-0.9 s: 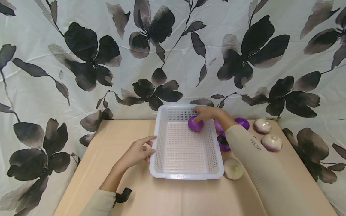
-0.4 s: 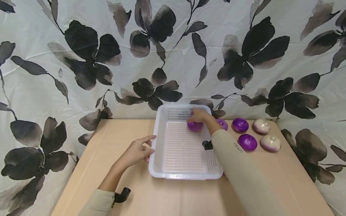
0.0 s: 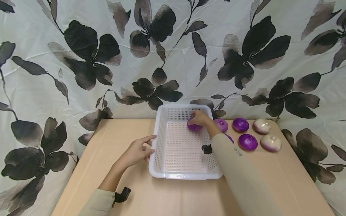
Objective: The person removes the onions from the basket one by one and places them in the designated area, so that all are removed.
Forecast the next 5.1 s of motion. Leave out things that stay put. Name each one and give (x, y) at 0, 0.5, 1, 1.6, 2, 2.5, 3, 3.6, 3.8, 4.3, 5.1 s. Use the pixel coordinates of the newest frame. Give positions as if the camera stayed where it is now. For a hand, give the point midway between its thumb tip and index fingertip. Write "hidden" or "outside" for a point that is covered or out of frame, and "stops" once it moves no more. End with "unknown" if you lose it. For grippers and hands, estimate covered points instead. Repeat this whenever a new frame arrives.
purple onion: (195, 124) (191, 125) (190, 125) (192, 116) (199, 110) (212, 115) (229, 132) (247, 151) (251, 157) (255, 164) (258, 165)
right hand: (189, 119) (187, 123) (184, 124) (187, 113) (192, 108) (206, 112) (223, 131) (243, 152) (246, 157) (252, 164) (254, 165)

